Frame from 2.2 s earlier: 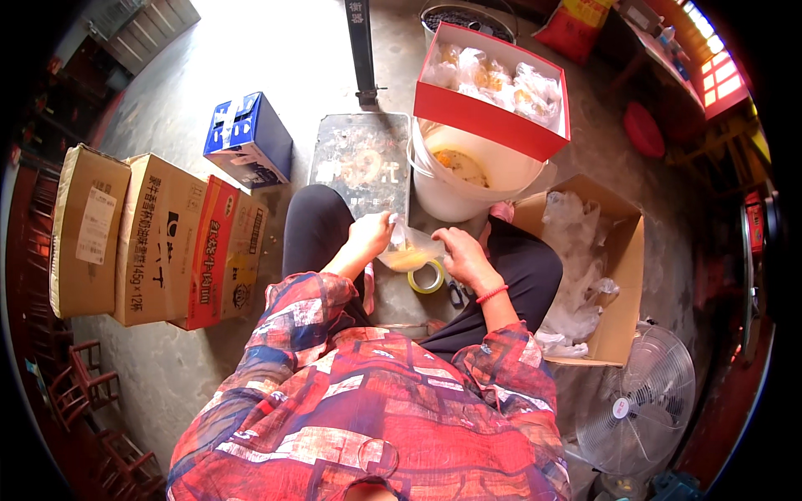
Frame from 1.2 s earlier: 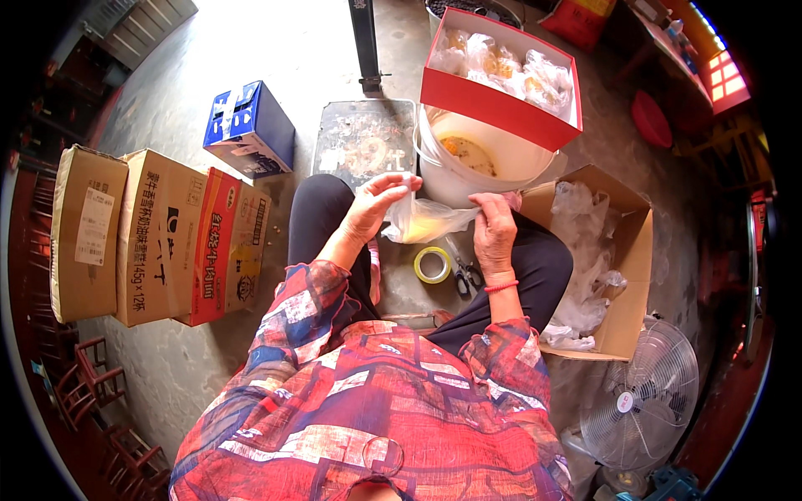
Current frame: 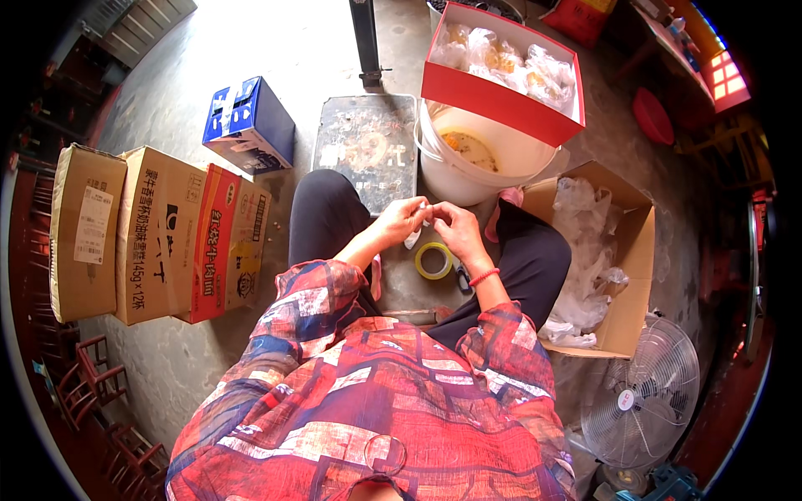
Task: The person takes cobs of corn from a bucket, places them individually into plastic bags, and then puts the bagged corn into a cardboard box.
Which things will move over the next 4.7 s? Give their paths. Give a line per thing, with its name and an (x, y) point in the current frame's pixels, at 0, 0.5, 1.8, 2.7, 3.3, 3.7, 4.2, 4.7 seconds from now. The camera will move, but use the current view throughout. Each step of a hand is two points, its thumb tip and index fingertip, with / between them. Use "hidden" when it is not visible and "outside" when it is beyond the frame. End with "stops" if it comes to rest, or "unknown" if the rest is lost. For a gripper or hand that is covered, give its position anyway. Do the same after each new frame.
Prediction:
clear plastic bag with corn cob: (412, 235) (403, 242) (390, 198) (400, 193) (397, 194) (396, 193) (411, 184) (399, 104)
left hand: (429, 210)/(425, 219) (424, 200)/(420, 212) (404, 173)/(418, 158) (406, 175)/(401, 166) (407, 182)/(400, 161) (380, 220)/(384, 170) (411, 171)/(418, 165) (392, 75)/(397, 66)
right hand: (435, 219)/(430, 213) (429, 210)/(426, 206) (420, 187)/(414, 165) (409, 179)/(403, 169) (408, 179)/(408, 171) (404, 171)/(402, 168) (444, 156)/(441, 151) (454, 185)/(451, 179)

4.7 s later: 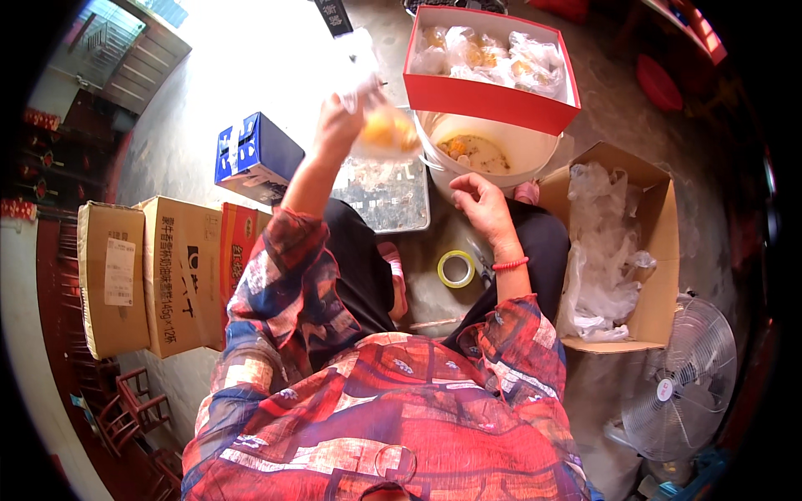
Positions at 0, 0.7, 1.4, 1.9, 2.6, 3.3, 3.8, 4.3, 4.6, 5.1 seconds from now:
clear plastic bag with corn cob: (380, 123) (469, 56) (471, 65) (461, 67) (450, 69) hidden hidden hidden hidden hidden
thin clear plastic bag: hidden hidden hidden hidden hidden (618, 282) (609, 279) (608, 225) (456, 224) (446, 218)
left hand: (367, 94)/(372, 85) (472, 50)/(458, 47) (463, 68)/(445, 58) (430, 68)/(424, 65) (427, 182)/(431, 178) (439, 201)/(442, 197) (428, 210)/(432, 207) (458, 189)/(469, 203) (446, 206)/(455, 196) (402, 178)/(402, 177)
right hand: (454, 193)/(450, 187) (450, 204)/(448, 198) (444, 207)/(445, 201) (442, 214)/(442, 206) (419, 263)/(419, 258) (597, 263)/(601, 255) (614, 277)/(621, 274) (615, 237)/(619, 213) (480, 228)/(477, 208) (515, 213)/(519, 192)

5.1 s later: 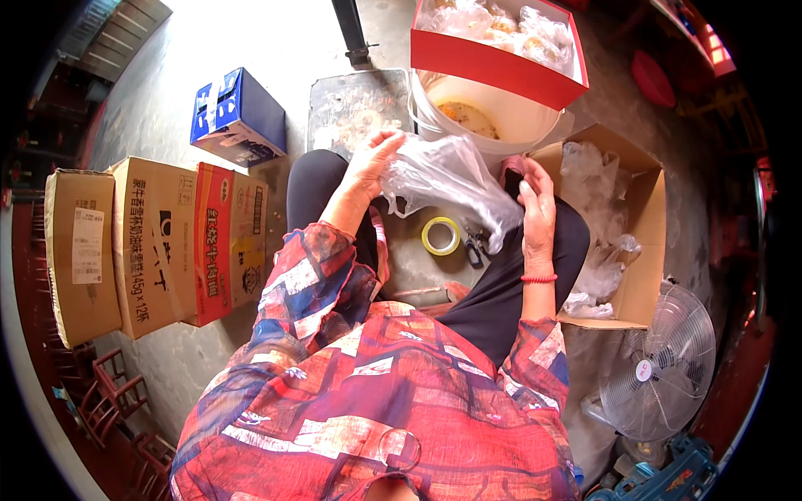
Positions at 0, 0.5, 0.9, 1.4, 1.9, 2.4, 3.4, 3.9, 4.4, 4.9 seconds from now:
thin clear plastic bag: (449, 182) (458, 211) (411, 192) (398, 181) (401, 166) (384, 144) (374, 142) (387, 139) (421, 177) (399, 194)
yellow corn cob: (447, 111) (447, 111) (447, 111) (447, 111) hidden hidden (488, 114) (399, 194) (421, 198) (401, 201)
left hand: (402, 138)/(401, 137) (408, 183)/(406, 177) (380, 171)/(384, 136) (377, 170)/(383, 164) (383, 174)/(401, 142) (387, 161)/(395, 140) (357, 116)/(361, 131) (387, 132)/(383, 135) (418, 181)/(416, 185) (398, 151)/(405, 167)
right hand: (518, 184)/(524, 163) (509, 191)/(501, 184) (501, 159)/(496, 155) (449, 143)/(437, 144) (441, 130)/(447, 131) (439, 133)/(445, 133) (506, 111)/(495, 113) (418, 183)/(396, 187) (436, 184)/(420, 178) (415, 212)/(408, 201)

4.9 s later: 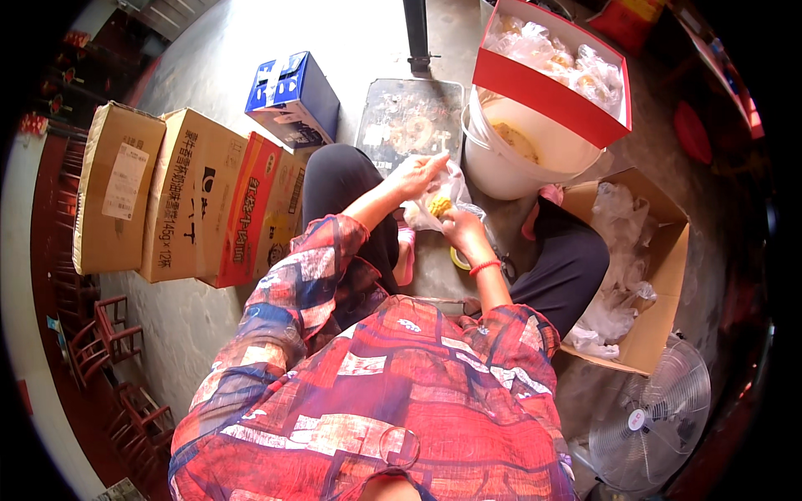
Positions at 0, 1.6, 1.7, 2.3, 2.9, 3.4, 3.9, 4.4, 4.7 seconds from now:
thin clear plastic bag: (439, 200) (411, 158) (411, 158) (413, 151) (415, 164) (414, 164) (420, 166) stops
yellow corn cob: (440, 207) (415, 164) (413, 164) (412, 163) (413, 170) (413, 169) (418, 169) stops
left hand: (445, 159)/(449, 175) (380, 170)/(367, 157) (384, 164)/(371, 153) (423, 119)/(427, 116) (434, 140)/(433, 146) (427, 128)/(428, 136) (421, 137)/(421, 132) stops
right hand: (449, 222)/(444, 210) (459, 139)/(459, 135) (458, 138)/(458, 134) (457, 135)/(455, 129) (441, 132)/(433, 125) (433, 137)/(433, 135) (434, 149)/(423, 137) (433, 147)/(424, 145) (433, 141)/(431, 141)

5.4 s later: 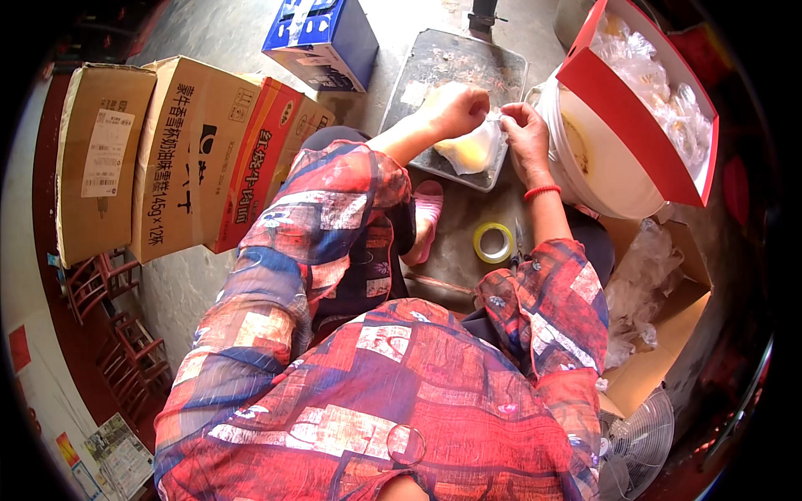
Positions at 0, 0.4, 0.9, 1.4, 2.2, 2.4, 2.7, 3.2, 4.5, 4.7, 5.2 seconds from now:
thin clear plastic bag: (471, 147) (466, 147) (477, 144) (481, 143) (518, 99) (644, 53) (720, 108) (706, 153) (668, 128) stops
yellow corn cob: (469, 150) (466, 151) (480, 149) (481, 149) (492, 103) (597, 50) (701, 104) (695, 155) (675, 147) stops
left hand: (482, 113)/(481, 109) (485, 112)/(487, 101) (470, 161)/(472, 114) (491, 139)/(486, 140) (531, 58)/(514, 70) outside/(632, 1) unknown
right hand: (500, 117)/(500, 113) (490, 115)/(489, 109) (486, 122)/(482, 116) (487, 119)/(481, 112) (541, 195)/(542, 184) (525, 202)/(527, 194) (538, 197)/(541, 191) (549, 192)/(546, 186) (553, 191)/(551, 184) (550, 192)/(550, 178) (539, 189)/(540, 182)

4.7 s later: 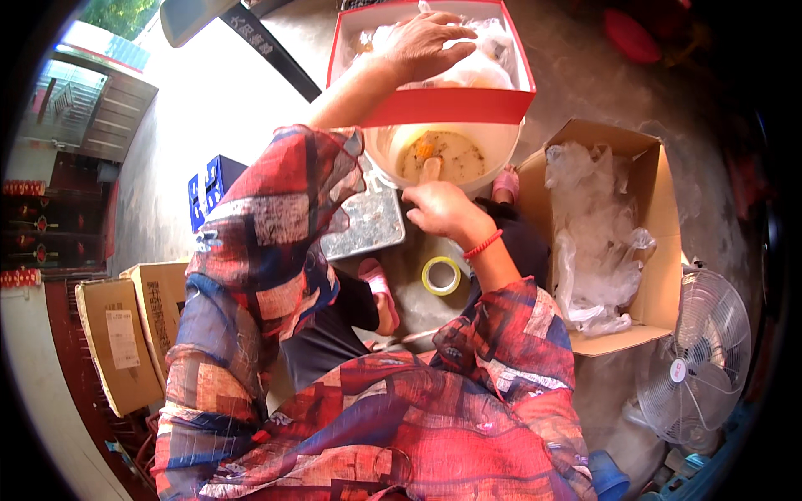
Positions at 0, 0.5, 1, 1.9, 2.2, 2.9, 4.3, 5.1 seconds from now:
crumpled clear plastic bag: (431, 170) (431, 170) (431, 170) (431, 170) (431, 170) hidden (447, 152) (424, 122)
left hand: (460, 52)/(471, 38) (439, 82)/(441, 67) (430, 58)/(437, 37) (391, 154)/(401, 149) (388, 149)/(398, 144) (381, 149)/(390, 143) (427, 157)/(427, 139) (360, 120)/(366, 92)
right hand: (415, 214)/(413, 202) (407, 219)/(406, 212) (405, 219)/(406, 213) (406, 284)/(407, 279) (407, 279)/(405, 273) (439, 182)/(435, 181) (427, 145)/(423, 138) (467, 134)/(457, 119)

